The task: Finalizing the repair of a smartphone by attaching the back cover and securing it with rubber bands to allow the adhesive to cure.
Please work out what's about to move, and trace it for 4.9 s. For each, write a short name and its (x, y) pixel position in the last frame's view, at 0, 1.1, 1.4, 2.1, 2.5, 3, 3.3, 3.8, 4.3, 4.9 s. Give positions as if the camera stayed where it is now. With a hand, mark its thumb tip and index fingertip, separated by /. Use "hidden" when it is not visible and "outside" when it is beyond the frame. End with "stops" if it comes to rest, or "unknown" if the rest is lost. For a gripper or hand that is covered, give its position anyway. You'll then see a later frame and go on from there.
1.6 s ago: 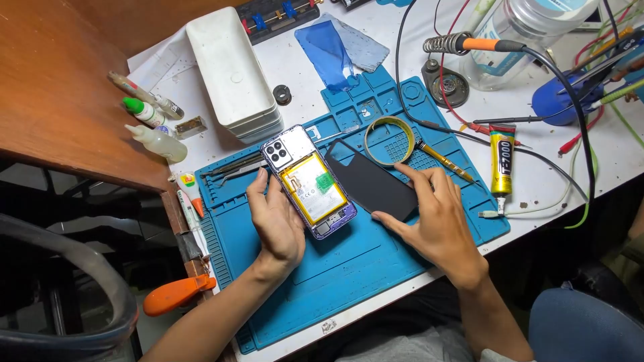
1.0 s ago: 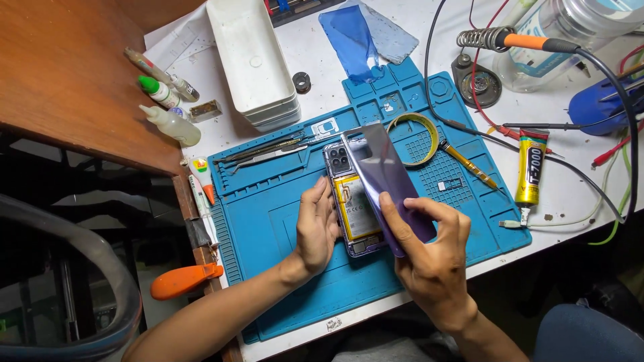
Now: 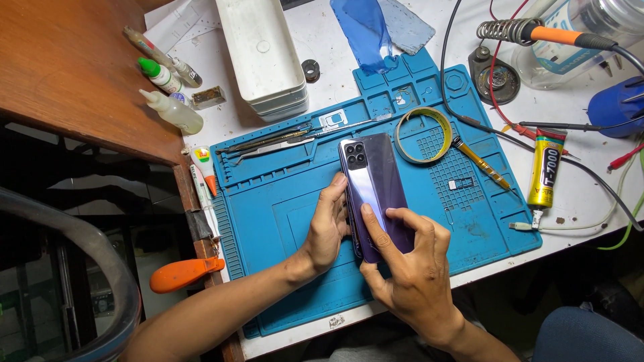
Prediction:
smartphone: (369, 199) (385, 205) (394, 215) (404, 226) (406, 231) (417, 223) (439, 210) (470, 216) (466, 217) (455, 222)
purple phone back cover: (377, 196) (386, 205) (395, 215) (405, 226) (407, 231) (418, 223) (440, 211) (471, 217) (467, 218) (457, 223)
yellow tape roll: (423, 136) (423, 136) (423, 136) (423, 136) (423, 136) (423, 136) (423, 136) (423, 136) (428, 134) (444, 110)
left hand: (341, 180)/(372, 173) (368, 189)/(385, 199) (377, 193)/(397, 214) (390, 209)/(398, 226) (397, 217)/(393, 164) (404, 227)/(383, 169) (368, 189)/(366, 153) (391, 177)/(403, 162) (391, 146)/(400, 158) (457, 231)/(434, 191)
right hand: (365, 254)/(364, 211) (427, 202)/(447, 158) (419, 203)/(416, 167) (435, 194)/(422, 183) (439, 201)/(427, 189) (451, 193)/(437, 182) (484, 184)/(475, 177) (520, 195)/(507, 181) (515, 195)/(502, 181) (497, 193)/(489, 190)

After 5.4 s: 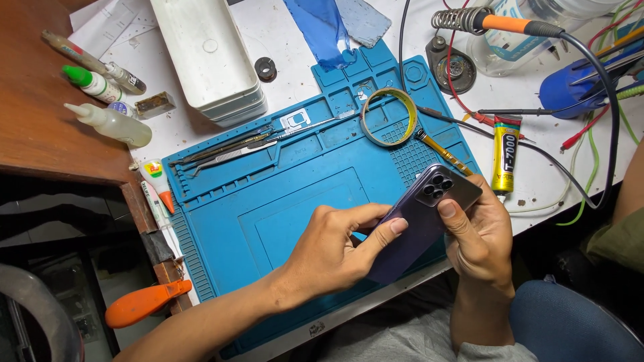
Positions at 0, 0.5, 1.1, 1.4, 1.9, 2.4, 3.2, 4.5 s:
smartphone: (422, 223) (416, 222) (403, 207) (379, 181) (382, 186) (388, 196) (405, 204) (416, 186)
purple phone back cover: (423, 223) (417, 222) (403, 207) (379, 181) (382, 186) (388, 196) (405, 204) (416, 186)
left hand: (401, 222)/(407, 219) (395, 213)/(402, 213) (391, 207)/(391, 198) (368, 187)/(370, 175) (377, 200)/(374, 179) (386, 212)/(385, 180) (397, 207)/(396, 200) (399, 229)/(400, 207)
right hand: (446, 199)/(449, 198) (461, 197)/(449, 205) (424, 192)/(418, 173) (392, 240)/(384, 212) (406, 235)/(393, 211) (415, 227)/(423, 257) (443, 190)/(429, 209) (437, 201)/(434, 177)

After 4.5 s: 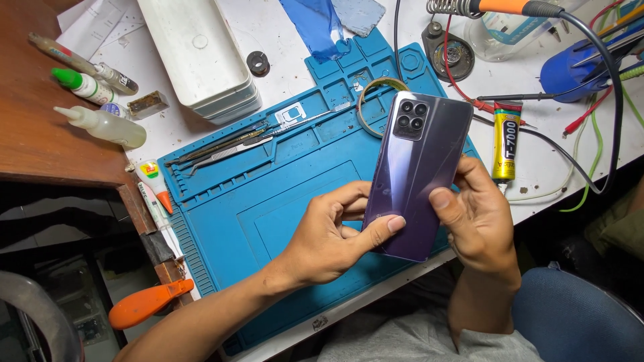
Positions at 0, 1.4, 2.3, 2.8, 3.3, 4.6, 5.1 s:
smartphone: (416, 176) (429, 205) (410, 223) (404, 225) (378, 209) (387, 242) (383, 239)
purple phone back cover: (416, 176) (429, 205) (409, 225) (404, 227) (378, 211) (385, 245) (382, 242)
left hand: (399, 220)/(400, 198) (399, 225)/(403, 204) (380, 213)/(387, 199) (380, 212)/(384, 202) (373, 195)/(361, 185) (392, 223)/(390, 199) (391, 220)/(388, 194)
right hand: (438, 191)/(434, 166) (437, 199)/(448, 154) (412, 223)/(428, 202) (424, 204)/(418, 185) (403, 223)/(401, 212) (405, 259)/(435, 204) (402, 247)/(415, 224)

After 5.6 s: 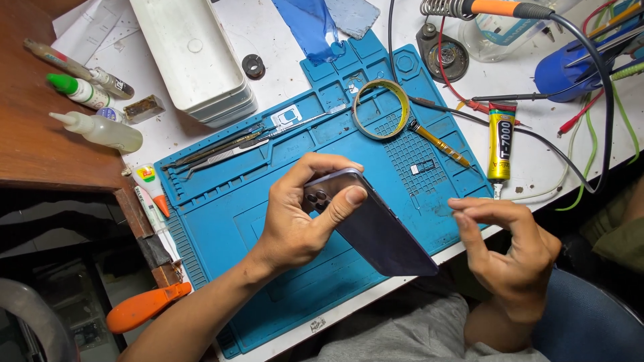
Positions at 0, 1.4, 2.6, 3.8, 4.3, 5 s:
smartphone: (372, 223) (405, 226) (352, 153) (362, 157) (333, 143) (395, 192)
SIM card tray: (422, 166) hidden (422, 173) (385, 217) (375, 216) hidden
left hand: (360, 193)/(356, 171) (384, 251)/(387, 216) (356, 180)/(339, 155) (362, 187)/(348, 160) (343, 177)/(323, 150) (365, 207)/(354, 143)
right hand: (459, 212)/(470, 212) (438, 232)/(474, 225) (433, 177)/(437, 172) (389, 221)/(387, 218) (379, 224)/(378, 207) (437, 201)/(445, 160)

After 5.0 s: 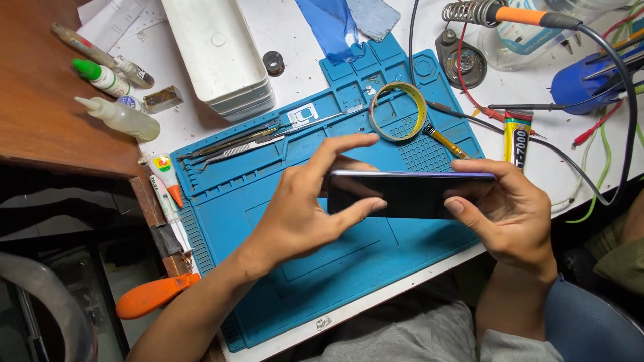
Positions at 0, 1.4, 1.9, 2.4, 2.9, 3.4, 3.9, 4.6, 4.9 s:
smartphone: (411, 193) (404, 200) (404, 199) (402, 198) (400, 199) (399, 200) (399, 198) (393, 207) (397, 205)
left hand: (382, 206)/(375, 142) (381, 220)/(386, 133) (374, 219)/(386, 132) (378, 221)/(383, 130) (386, 200)/(381, 133) (384, 193)/(376, 135) (379, 193)/(376, 132) (402, 208)/(372, 144) (399, 217)/(377, 138)
right hand: (451, 204)/(459, 165) (456, 218)/(409, 181) (457, 216)/(405, 181) (450, 215)/(404, 184) (447, 217)/(405, 185) (446, 218)/(407, 186) (434, 216)/(405, 192) (433, 232)/(405, 201) (434, 228)/(406, 196)

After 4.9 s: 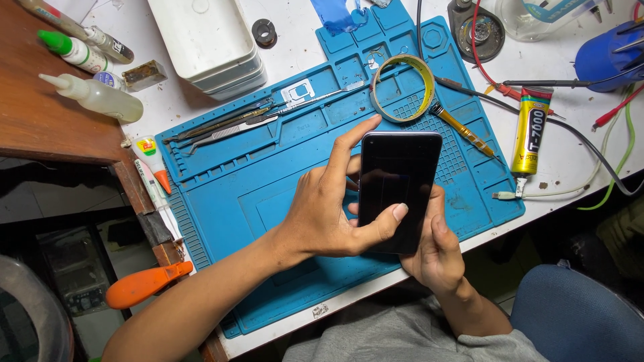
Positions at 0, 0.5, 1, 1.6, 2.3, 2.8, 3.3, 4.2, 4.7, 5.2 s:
smartphone: (397, 193) (403, 192) (403, 191) (403, 192) (416, 179) stops
left hand: (398, 208)/(377, 119) (369, 208)/(380, 115) (388, 218)/(384, 115) (386, 234)/(385, 113) (390, 248)/(389, 123) (391, 253)/(383, 120) (408, 245)/(390, 122) (411, 251)/(394, 127) (409, 254)/(391, 127) (404, 257)/(396, 140)
right hand: (437, 219)/(407, 183) (418, 211)/(409, 178) (434, 219)/(416, 185) (435, 214)/(413, 170) (455, 213)/(425, 163) (457, 213)/(426, 161) (459, 213)/(428, 161) (459, 212)/(429, 160) (460, 212)/(427, 159) (464, 209)/(426, 163)

